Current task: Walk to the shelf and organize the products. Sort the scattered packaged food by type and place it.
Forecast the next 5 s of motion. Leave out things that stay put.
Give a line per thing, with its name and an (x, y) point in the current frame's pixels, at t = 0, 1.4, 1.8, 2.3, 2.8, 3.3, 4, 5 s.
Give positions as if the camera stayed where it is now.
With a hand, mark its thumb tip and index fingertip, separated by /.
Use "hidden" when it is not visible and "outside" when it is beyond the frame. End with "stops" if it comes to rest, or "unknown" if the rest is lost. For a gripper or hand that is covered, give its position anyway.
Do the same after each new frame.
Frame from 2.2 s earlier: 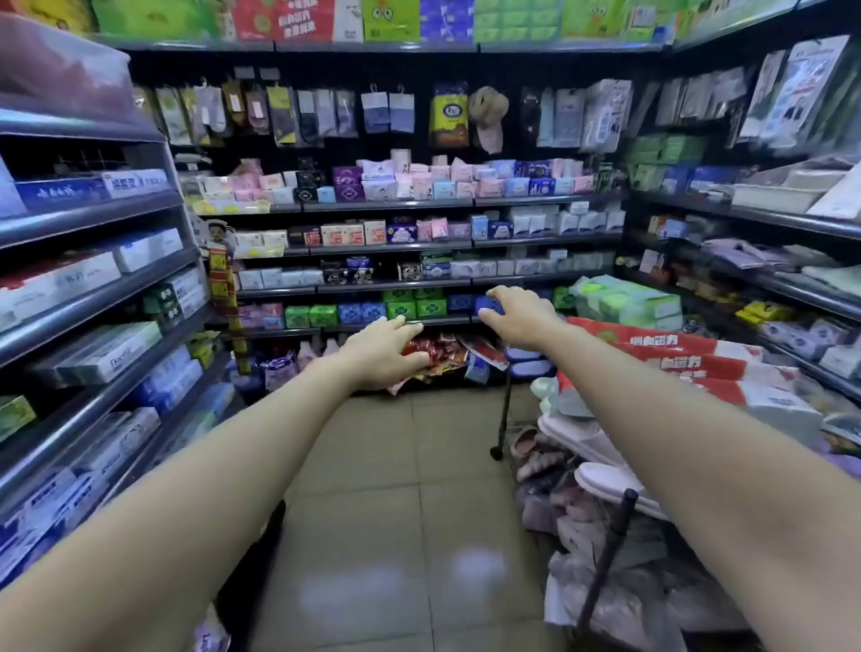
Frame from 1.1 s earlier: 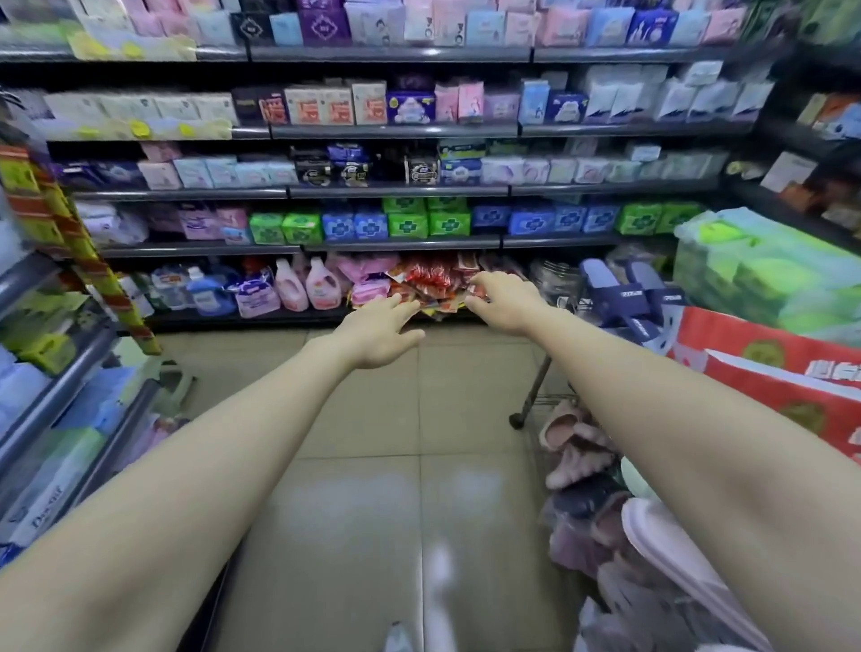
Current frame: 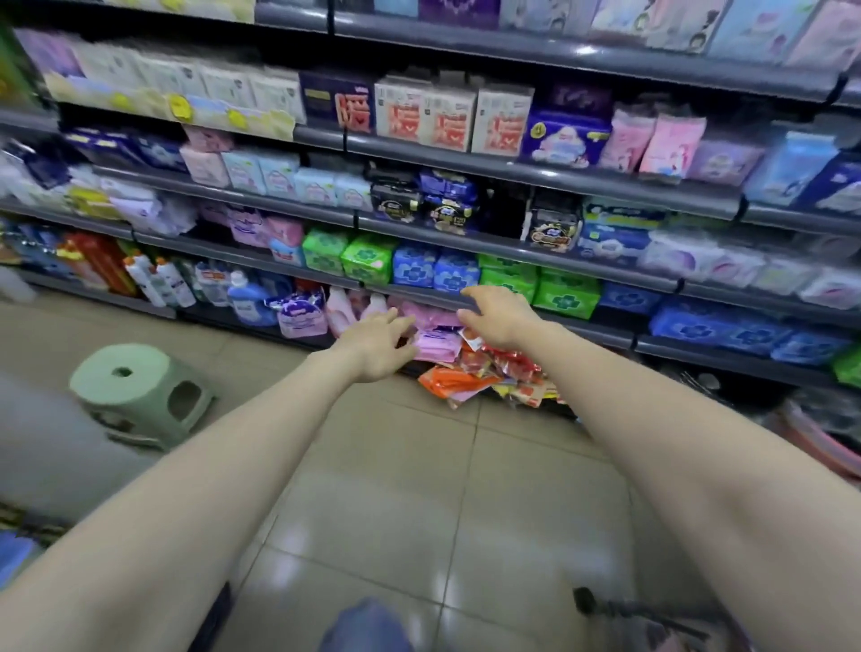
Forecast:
left hand: (418, 345)/(413, 313) (54, 191)/(32, 185) outside outside outside outside outside outside
right hand: (460, 310)/(465, 290) (81, 171)/(87, 173) outside outside outside outside outside outside

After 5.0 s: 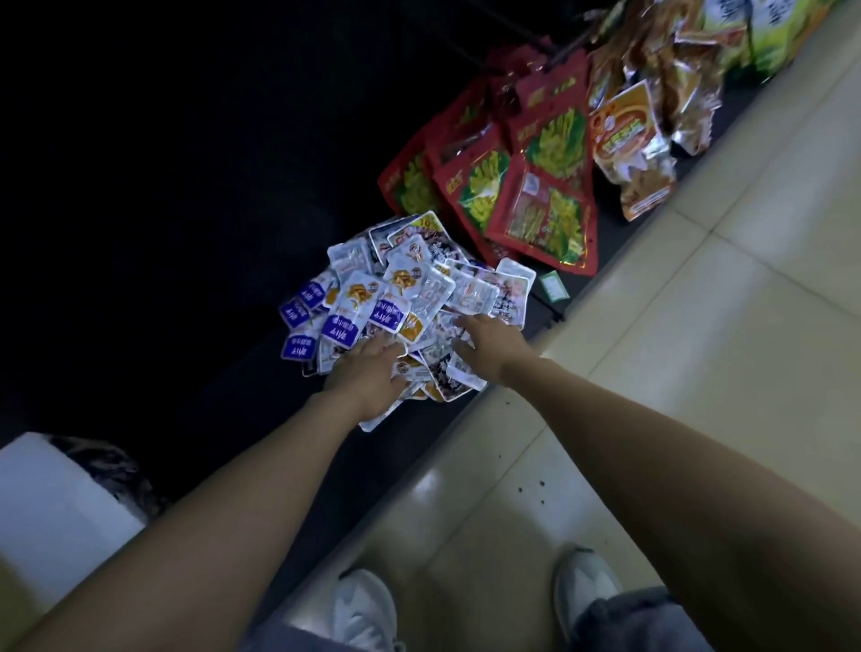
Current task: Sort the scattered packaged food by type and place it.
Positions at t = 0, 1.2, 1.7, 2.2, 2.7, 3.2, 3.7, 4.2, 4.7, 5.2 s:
white and purple snack packet: (350, 309) (347, 349) (353, 350) (345, 384) (329, 436) stops
white and purple snack packet: (398, 289) (398, 289) (407, 301) (384, 325) (387, 330) (372, 359) stops
dark brown snack pouch: hidden hidden hidden hidden (318, 325) (272, 407) (247, 547) (240, 560) hidden hidden
white and orange snack packet: hidden hidden hidden (427, 290) (427, 290) (427, 290) (427, 290) (427, 290) (432, 290) (411, 350)
left hand: (405, 370)/(399, 333) (358, 388)/(344, 352) (371, 378)/(324, 345) (357, 374)/(320, 347) (312, 342)/(304, 343) (266, 410)/(257, 405) (239, 560)/(199, 571) (283, 486)/(238, 466) (384, 345)/(379, 313) (396, 326)/(389, 318)
right hand: (453, 337)/(457, 315) (392, 359)/(395, 321) (386, 331)/(410, 285) (388, 364)/(389, 320) (388, 358)/(390, 315) (276, 398)/(290, 402) (290, 500)/(279, 462) (374, 374)/(368, 332) (415, 322)/(415, 288) (423, 275)/(445, 247)

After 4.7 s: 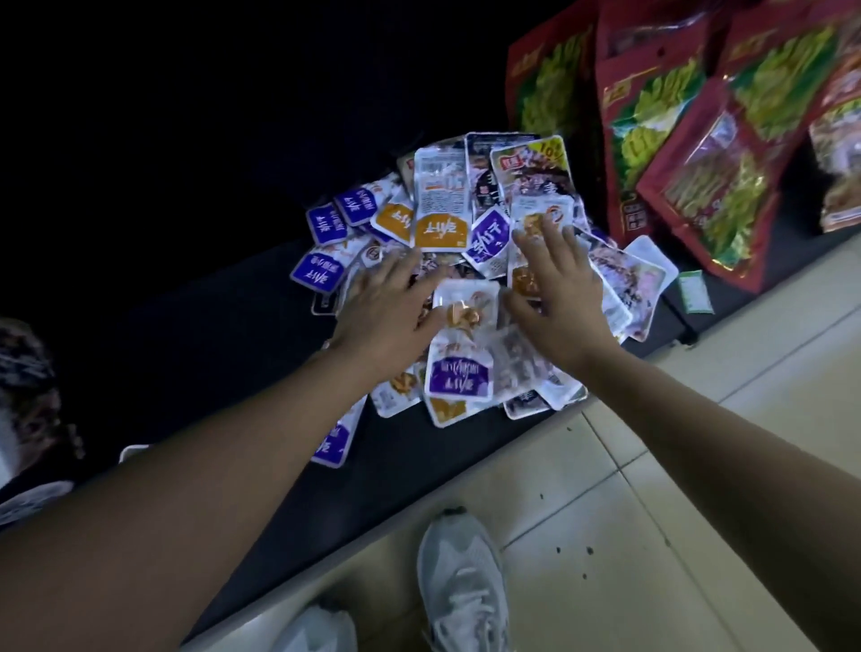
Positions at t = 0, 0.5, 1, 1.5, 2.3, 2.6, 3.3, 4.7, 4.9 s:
dark snack pouch with yellow corner: (533, 175) (533, 175) (527, 195) (463, 189) (411, 274) (366, 307) (247, 497) hidden hidden
dark brown snack pouch: (484, 164) (484, 164) (484, 164) (449, 137) (411, 254) (383, 317) (257, 516) (181, 608) (181, 608)
dark brown snack pouch: hidden hidden hidden hidden (539, 228) (420, 292) (240, 422) (107, 495) (107, 495)
dark brown snack pouch: (409, 295) (409, 295) (409, 295) (409, 295) (409, 295) (409, 295) (409, 295) (295, 337) (221, 444)
white and orange snack packet: (538, 242) (470, 334) stops
silver and orange snack packet: (441, 199) (439, 201) (437, 181) (443, 196) (452, 220) stops
left hand: (443, 303)/(446, 256) (468, 280)/(456, 268) (479, 208)/(463, 205) (441, 198)/(436, 193) (378, 231)/(378, 224) (361, 247)/(385, 274) (153, 458)/(165, 440) (303, 344)/(314, 346) (217, 442)/(224, 434)
right hand: (499, 282)/(510, 233) (523, 220)/(561, 192) (519, 232)/(552, 200) (504, 242)/(517, 194) (561, 242)/(534, 223) (424, 332)/(389, 324) (236, 435)/(289, 376) (319, 401)/(313, 390) (282, 449)/(274, 396)

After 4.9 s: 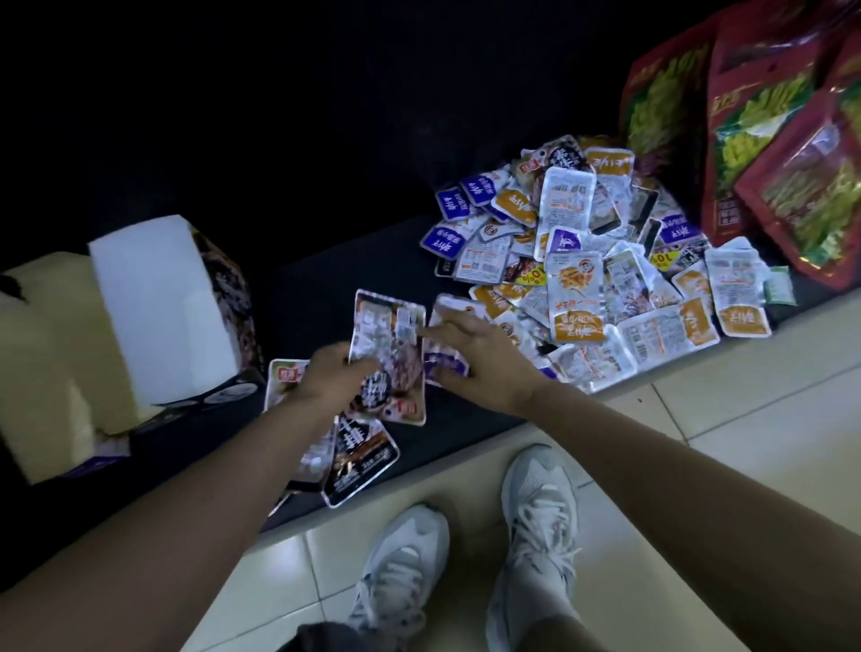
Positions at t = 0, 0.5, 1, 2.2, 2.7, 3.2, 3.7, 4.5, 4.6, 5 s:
dark brown snack pouch: (389, 356) (342, 399) (374, 422) stops
dark snack pouch with yellow corner: (525, 272) (525, 272) (525, 272) (352, 378) (321, 397) (314, 350) stops
dark brown snack pouch: (552, 159) (552, 159) (552, 159) (552, 159) (552, 159) (552, 159) (552, 159) (555, 188) (498, 250) (337, 379)
left hand: (380, 357)/(380, 354) (343, 418)/(323, 347) (419, 338)/(421, 298) (318, 320)/(317, 309) (346, 405)/(360, 360) (480, 307)/(489, 260) (535, 277)/(546, 245) (504, 224)/(502, 227) (480, 225)/(470, 230) (329, 354)/(304, 314)
right hand: (430, 366)/(420, 330) (388, 429)/(362, 389) (469, 378)/(451, 321) (383, 391)/(370, 347) (472, 337)/(468, 284) (537, 296)/(557, 250) (570, 254)/(568, 233) (584, 217)/(587, 212) (531, 265)/(531, 261) (434, 367)/(428, 318)

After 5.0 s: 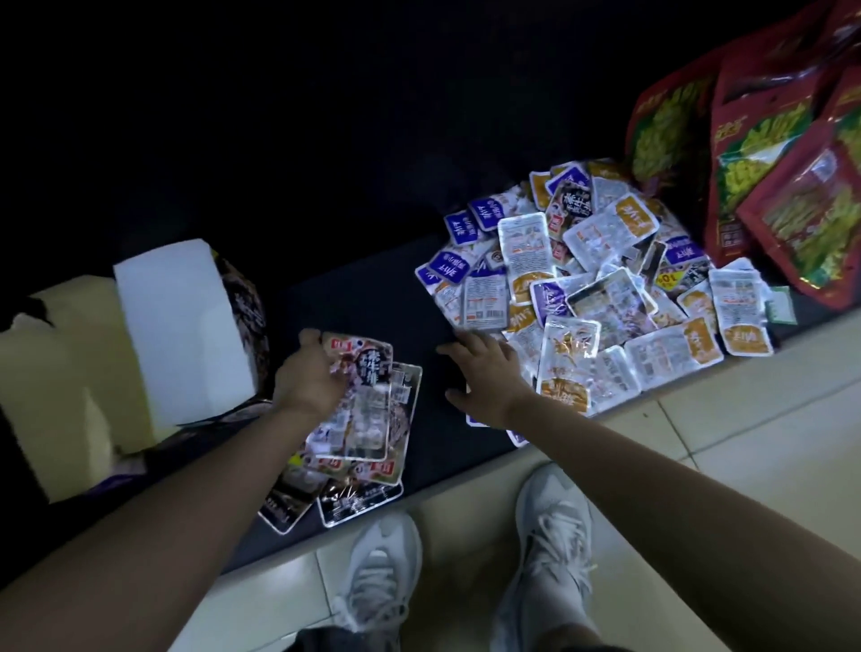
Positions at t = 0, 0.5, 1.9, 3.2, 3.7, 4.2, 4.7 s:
white and purple snack packet: (525, 386) (525, 386) (525, 386) (493, 368) stops
dark brown snack pouch: (359, 495) (359, 495) (359, 495) (359, 495) (359, 495) (359, 495) (285, 511)
dark snack pouch with yellow corner: (293, 422) (293, 422) (293, 422) (293, 422) (293, 422) (293, 422) (272, 436)
dark brown snack pouch: (350, 397) (354, 372) (330, 341) (330, 341) (330, 341) (330, 341) (327, 351)
dark snack pouch with yellow corner: (612, 307) (612, 307) (533, 274) (351, 379) (364, 368) (350, 373) (354, 390)
white and orange snack packet: (568, 364) (568, 364) (568, 364) (533, 345) (539, 362) stops
left hand: (344, 372)/(318, 333) (415, 421)/(414, 399) (465, 233)/(500, 289) (469, 386)/(444, 336) (377, 379)/(368, 359) (273, 453)/(244, 437) (267, 455)/(261, 469)
right hand: (446, 386)/(439, 337) (515, 354)/(521, 300) (556, 255)/(563, 253) (519, 388)/(543, 314) (420, 394)/(433, 337) (355, 400)/(406, 388) (300, 465)/(324, 462)

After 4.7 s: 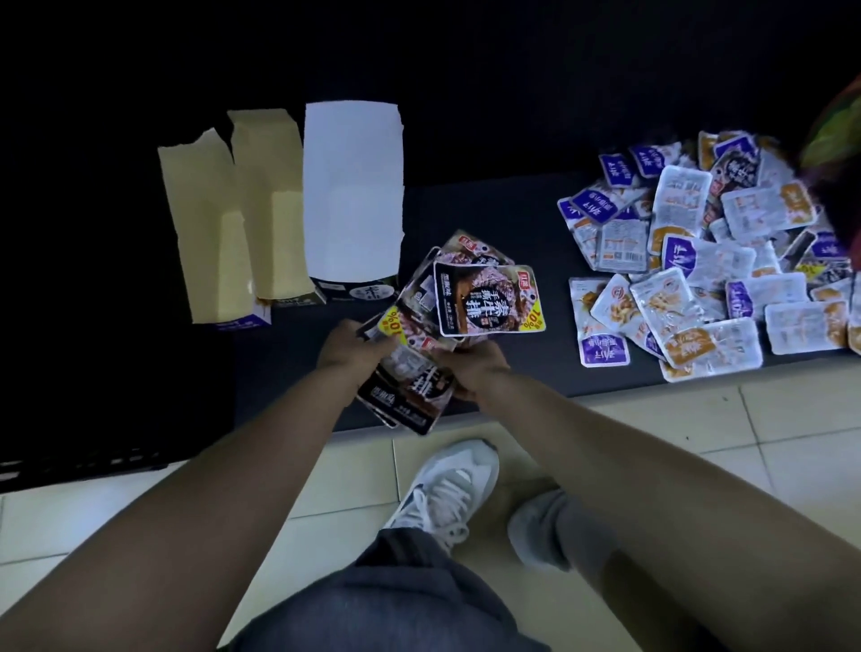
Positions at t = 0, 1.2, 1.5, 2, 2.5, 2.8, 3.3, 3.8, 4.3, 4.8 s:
white and purple snack packet: (597, 323) (597, 323) (597, 323) (597, 323) (597, 323) (597, 323) (597, 323) (597, 323) (597, 323) (570, 310)
dark brown snack pouch: (468, 255) (435, 298) (355, 321) (372, 326) stops
dark snack pouch with yellow corner: (487, 298) (410, 357) (323, 372) (355, 383) (327, 364) stops
white and purple snack packet: (764, 296) (764, 296) (764, 296) (764, 296) (764, 296) (764, 296) (734, 270) (659, 283) (653, 272) (643, 292)
white and orange snack packet: (674, 317) (674, 317) (674, 317) (674, 317) (674, 317) (686, 297) (677, 289) (677, 296) (677, 296) hidden
left hand: (398, 336)/(387, 348) (378, 415)/(361, 335) (275, 415)/(293, 349) (354, 387)/(350, 371) (563, 351)/(585, 310) (596, 318)/(595, 303) (596, 287)/(593, 261) (633, 295)/(616, 252) (600, 293)/(595, 274) (563, 317)/(554, 263)
right hand: (425, 353)/(439, 359) (413, 362)/(429, 295) (332, 384)/(355, 320) (452, 336)/(443, 316) (617, 358)/(635, 288) (641, 340)/(665, 275) (660, 301)/(680, 253) (689, 308)/(705, 263) (659, 301)/(693, 279) (642, 310)/(681, 298)

